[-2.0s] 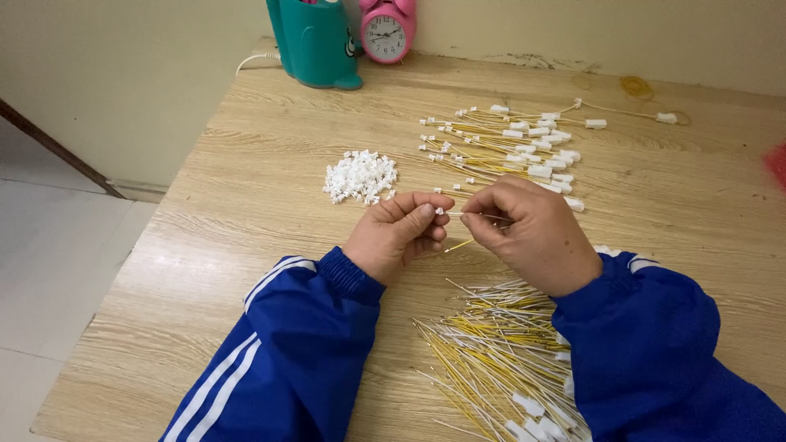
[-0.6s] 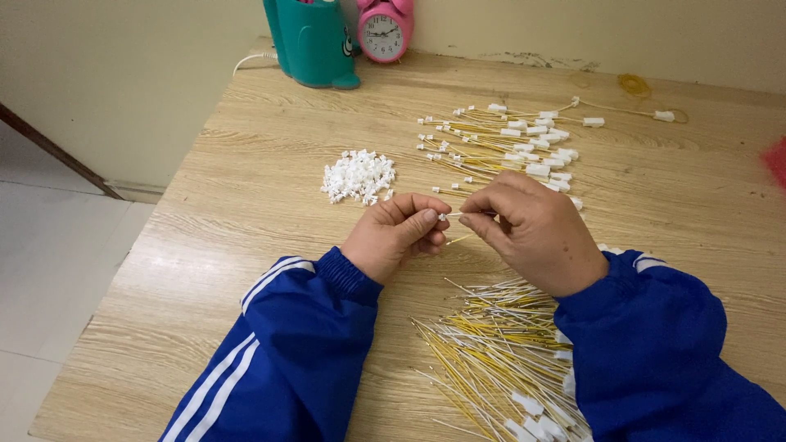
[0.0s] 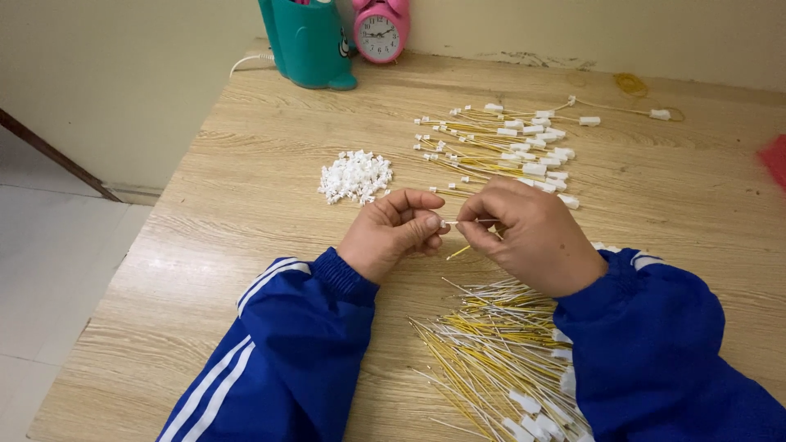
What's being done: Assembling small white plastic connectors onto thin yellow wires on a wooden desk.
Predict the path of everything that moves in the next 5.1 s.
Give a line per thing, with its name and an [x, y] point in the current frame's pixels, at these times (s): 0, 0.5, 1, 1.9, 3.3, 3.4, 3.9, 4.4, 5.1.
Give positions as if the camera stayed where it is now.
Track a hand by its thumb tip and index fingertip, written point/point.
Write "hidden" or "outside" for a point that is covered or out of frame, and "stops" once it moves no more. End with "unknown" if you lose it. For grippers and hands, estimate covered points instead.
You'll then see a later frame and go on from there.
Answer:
yellow and white wire pair with plug: [479, 223] [477, 225] [468, 222] [471, 221] [500, 209] stops
small white connector: [441, 223] [440, 222] [433, 216] [441, 224] [448, 192] stops
yellow and white wire pair with plug: hidden hidden hidden hidden hidden hidden [537, 269] [530, 266] [505, 238]
left hand: [438, 222]/[439, 204] [435, 220]/[436, 200] [427, 217]/[430, 195] [433, 223]/[434, 197] [445, 231]/[448, 210] [450, 239]/[455, 219] [452, 244]/[459, 226] [452, 245]/[458, 227] [440, 217]/[480, 223]
right hand: [466, 221]/[462, 225] [460, 221]/[456, 222] [455, 238]/[451, 240] [457, 216]/[462, 231] [560, 238]/[562, 238] [580, 241]/[580, 240] [585, 249]/[582, 246] [577, 260]/[574, 256] [551, 226]/[547, 215]

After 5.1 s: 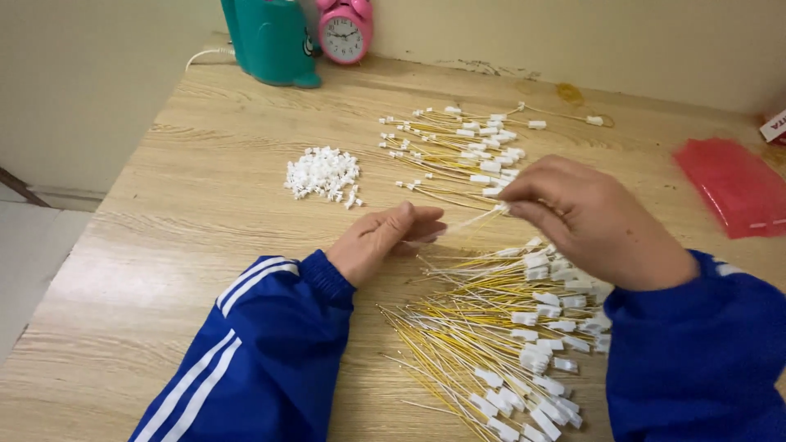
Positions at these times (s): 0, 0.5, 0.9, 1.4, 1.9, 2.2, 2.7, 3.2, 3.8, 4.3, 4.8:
yellow and white wire pair with plug: [467, 223] [468, 211] [474, 212] [463, 193] [427, 207] [416, 212] [421, 218] [421, 226] [434, 209] stops
left hand: [407, 205]/[443, 213] [433, 236]/[452, 235] [436, 249]/[452, 250] [402, 207]/[421, 204] [409, 211]/[420, 208] [409, 214]/[411, 206] [339, 198]/[340, 191] [360, 201]/[358, 199] [397, 205]/[396, 189] [398, 204]/[400, 192] [398, 206]/[402, 194]
right hand: [507, 211]/[503, 201] [517, 189]/[509, 189] [536, 178]/[523, 174] [520, 177]/[510, 171] [416, 204]/[412, 203] [419, 207]/[416, 204] [425, 211]/[424, 208] [419, 223]/[417, 219] [427, 202]/[425, 200] [427, 196]/[428, 194] [426, 199]/[426, 200]

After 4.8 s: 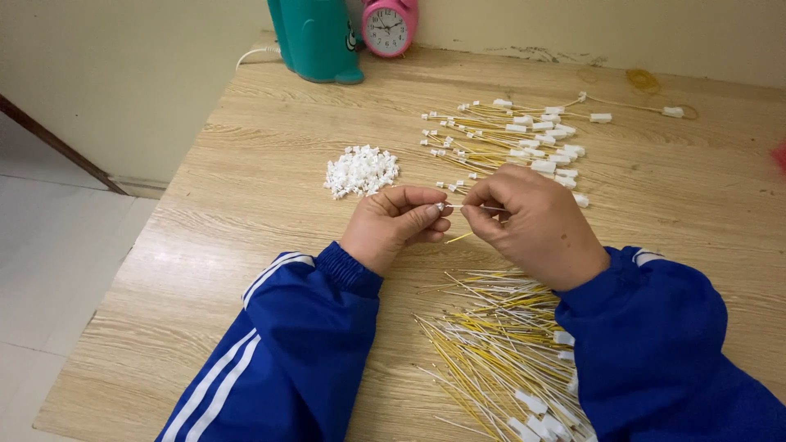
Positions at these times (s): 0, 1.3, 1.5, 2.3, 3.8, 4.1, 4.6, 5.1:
yellow and white wire pair with plug: [479, 214] [475, 210] [478, 209] [474, 211] [464, 195] [464, 201] stops

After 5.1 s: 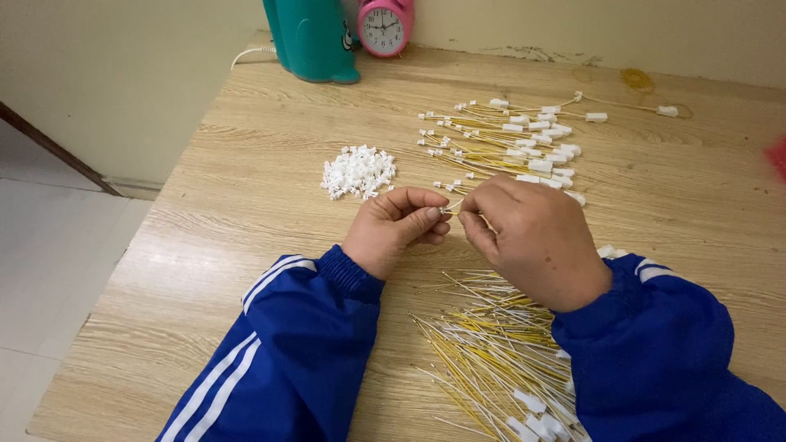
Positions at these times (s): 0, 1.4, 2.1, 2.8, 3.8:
yellow and white wire pair with plug: [462, 205] [463, 209] [462, 213] [504, 214] [509, 222]
small white connector: [443, 210] [442, 212] [446, 214] [459, 192] [457, 193]
left hand: [438, 211]/[442, 200] [437, 213]/[437, 194] [440, 216]/[438, 197] [438, 211]/[435, 188] [482, 291]/[491, 277]
right hand: [467, 209]/[474, 219] [472, 207]/[471, 215] [459, 210]/[470, 217] [507, 197]/[504, 189] [582, 267]/[586, 261]

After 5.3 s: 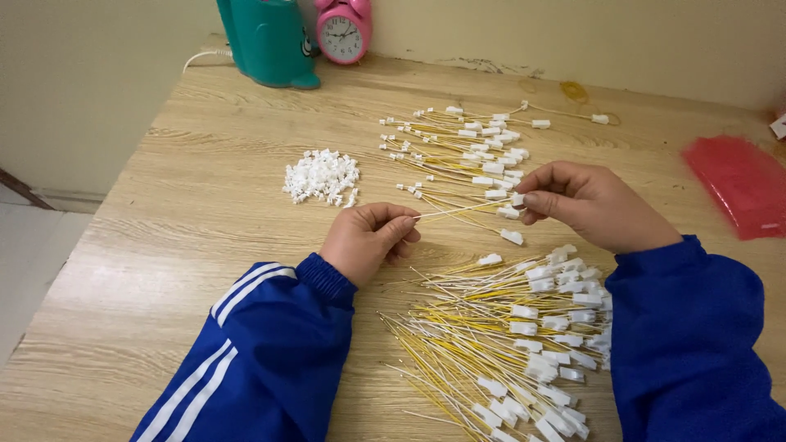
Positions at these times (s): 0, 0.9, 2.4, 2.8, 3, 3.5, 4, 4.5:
yellow and white wire pair with plug: [467, 209] [425, 220] [427, 220] [430, 214] [434, 214] [439, 212] [440, 217] [438, 220]
left hand: [410, 219]/[418, 221] [373, 191]/[366, 176] [368, 202]/[366, 196] [396, 204]/[391, 191] [395, 199]/[399, 196] [398, 202]/[405, 196] [397, 205]/[405, 201] [402, 206]/[407, 206]
right hand: [529, 197]/[518, 193] [426, 214]/[425, 211] [428, 216]/[426, 212] [428, 208]/[425, 203] [429, 209]/[426, 205] [427, 201]/[428, 202] [429, 206]/[428, 210] [421, 210]/[422, 215]

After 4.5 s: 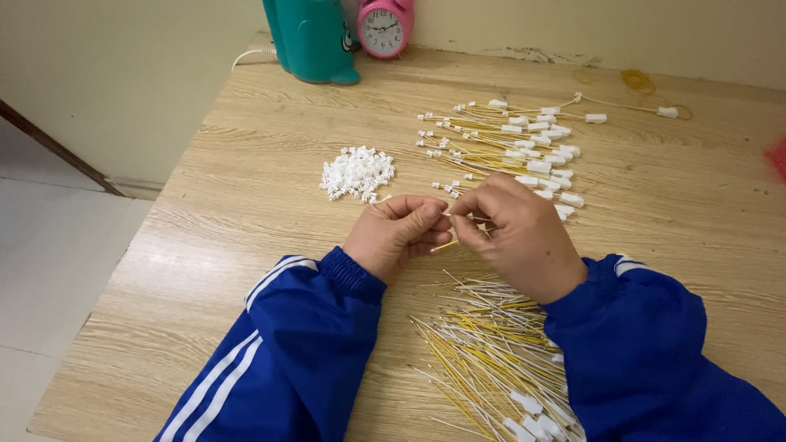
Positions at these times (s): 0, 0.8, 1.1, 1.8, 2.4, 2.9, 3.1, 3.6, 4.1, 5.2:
yellow and white wire pair with plug: [474, 223] [476, 215] [477, 216] [475, 222] [475, 218] [471, 203] [477, 200] [487, 175] [487, 177] hidden
small white connector: [445, 214] [436, 211] [438, 212] [443, 218] [450, 217] [428, 200] [419, 196] [453, 166] [453, 166] hidden
yellow and white wire pair with plug: hidden hidden hidden hidden hidden [496, 275] [496, 275] [496, 275] [489, 273] [495, 214]
left hand: [437, 206]/[442, 206] [431, 207]/[440, 202] [432, 208]/[440, 203] [440, 213]/[447, 207] [450, 215]/[458, 210] [423, 198]/[429, 190] [415, 195]/[421, 187] [424, 204]/[423, 177] [448, 228]/[452, 209] [451, 233]/[468, 235]
right hand: [456, 212]/[456, 219] [460, 213]/[464, 216] [466, 210]/[472, 218] [461, 217]/[468, 226] [459, 213]/[465, 219] [485, 208]/[483, 203] [515, 216]/[514, 207] [535, 190]/[537, 176] [525, 272]/[529, 265] [556, 195]/[566, 203]

